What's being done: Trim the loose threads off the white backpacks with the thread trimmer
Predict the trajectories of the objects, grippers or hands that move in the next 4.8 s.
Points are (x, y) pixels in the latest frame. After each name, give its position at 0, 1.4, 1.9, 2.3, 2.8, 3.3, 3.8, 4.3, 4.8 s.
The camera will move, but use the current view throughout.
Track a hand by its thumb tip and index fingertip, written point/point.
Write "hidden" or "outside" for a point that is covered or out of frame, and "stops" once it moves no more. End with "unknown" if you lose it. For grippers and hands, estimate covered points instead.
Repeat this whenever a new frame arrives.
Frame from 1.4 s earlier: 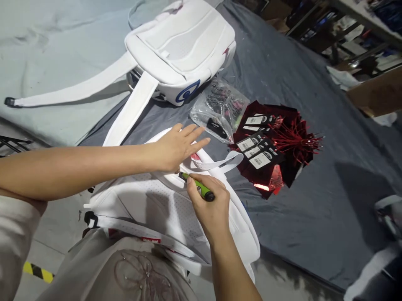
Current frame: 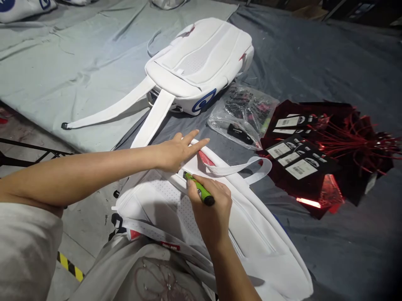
green thread trimmer: (199, 188) (193, 185) (195, 187) (194, 186) (195, 182) (240, 139) (246, 136) (252, 133) (213, 186)
white shark-print backpack: (204, 222) (189, 214) (190, 215) (188, 214) (180, 208) (186, 199) (197, 190) (192, 198) (184, 224)
small black label: hidden hidden hidden hidden hidden hidden (232, 137) (239, 132) (191, 177)
left hand: (174, 165)/(208, 140) (175, 162)/(204, 139) (179, 166)/(206, 139) (178, 165)/(205, 138) (174, 160)/(203, 140) (174, 160)/(203, 140) (176, 159)/(205, 139) (175, 159)/(204, 139) (176, 159)/(190, 135)
right hand: (190, 181)/(187, 179) (187, 183)/(183, 173) (188, 183)/(185, 173) (187, 182)/(184, 173) (193, 181)/(188, 179) (242, 139)/(241, 130) (234, 135)/(236, 134) (251, 129)/(245, 128) (209, 185)/(196, 181)

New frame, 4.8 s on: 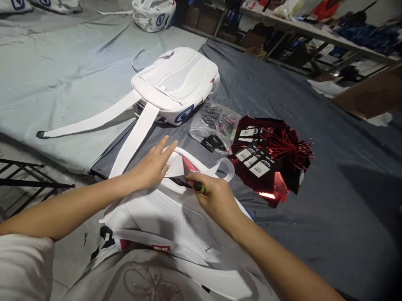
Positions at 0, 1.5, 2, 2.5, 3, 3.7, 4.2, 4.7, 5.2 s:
green thread trimmer: (198, 186) (243, 201) (268, 211) (291, 219) (315, 228) (211, 209) (199, 209) stops
white shark-print backpack: (176, 222) (178, 225) hidden outside (327, 195) stops
white shark-print backpack: (176, 84) (176, 84) (176, 84) (183, 86) (175, 125) (159, 200) (165, 190) (176, 184) (179, 182)
left hand: (166, 165)/(177, 143) (151, 187)/(148, 168) unknown
right hand: (195, 186)/(184, 184) (236, 203)/(227, 186) unknown

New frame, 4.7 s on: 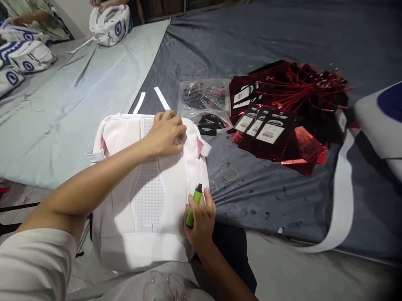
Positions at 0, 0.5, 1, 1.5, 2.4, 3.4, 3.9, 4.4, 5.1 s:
green thread trimmer: (194, 207) (195, 206) (223, 203) (204, 172) (203, 172) (205, 180) (191, 157) (192, 154) (203, 148)
white shark-print backpack: (150, 191) (151, 186) (143, 182) (138, 174) (141, 168) (134, 190) (124, 174) (124, 163) (138, 161)
left hand: (181, 144)/(180, 141) (180, 142)/(184, 143) (182, 180)/(175, 172) (169, 171)/(171, 172) (170, 169)/(173, 170) (171, 136)/(163, 115) (180, 139)/(166, 119) (181, 143)/(169, 118) (180, 142)/(171, 117)
right hand: (190, 209)/(187, 197) (190, 207)/(187, 197) (208, 195)/(210, 188) (188, 168)/(190, 175) (189, 168)/(190, 174) (186, 172)/(191, 164) (176, 149)/(180, 149) (177, 148)/(180, 148) (185, 142)/(188, 138)

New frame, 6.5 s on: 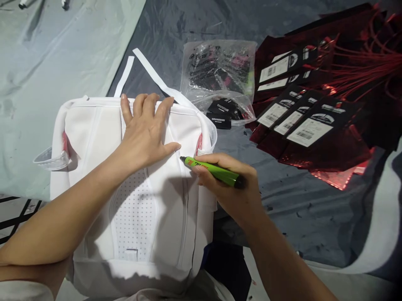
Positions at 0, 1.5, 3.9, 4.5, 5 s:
green thread trimmer: (212, 171) (216, 172) hidden outside outside
white shark-print backpack: (132, 192) (138, 191) hidden outside outside

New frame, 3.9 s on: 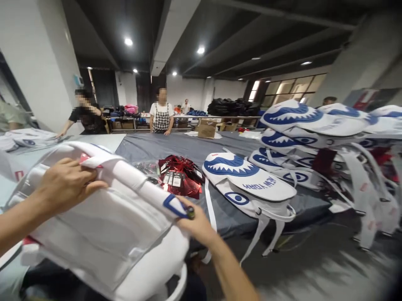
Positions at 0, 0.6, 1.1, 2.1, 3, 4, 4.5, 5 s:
green thread trimmer: (188, 212) (142, 227) (143, 224) (137, 225) (135, 228) (139, 224) (141, 229) (141, 232)
white shark-print backpack: (104, 222) (134, 256) (129, 244) (152, 222) (148, 221) (140, 228) (148, 227) (150, 222)
right hand: (176, 225)/(170, 203) (143, 222)/(138, 217) (141, 217)/(136, 219) (137, 229)/(138, 221) (138, 227)/(137, 221) (142, 226)/(140, 219) (140, 237)/(139, 217) (142, 235)/(138, 216)

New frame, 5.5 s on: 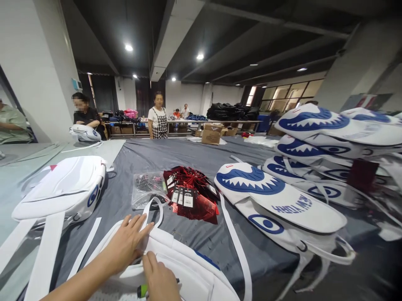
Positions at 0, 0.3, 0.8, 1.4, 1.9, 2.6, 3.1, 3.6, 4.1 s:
green thread trimmer: (150, 289) (150, 289) (149, 289) (148, 289) (149, 288) (148, 289) (143, 290) (143, 291) (147, 280)
white shark-print backpack: (160, 268) (160, 269) (159, 270) (156, 274) (155, 273) (155, 275) (154, 275) (151, 276) (142, 281)
left hand: (135, 248)/(153, 226) (136, 248)/(153, 226) (136, 248)/(153, 226) (136, 246)/(153, 225) (135, 247)/(152, 225) (136, 246)/(153, 225) (136, 239)/(151, 228) (136, 239)/(151, 227) (138, 247)/(153, 226)
right hand: (152, 294)/(142, 257) (152, 296)/(142, 258) (154, 297)/(143, 260) (150, 296)/(141, 260) (151, 296)/(142, 260) (150, 297)/(141, 262) (138, 297)/(142, 265) (139, 298)/(142, 264) (152, 294)/(140, 262)

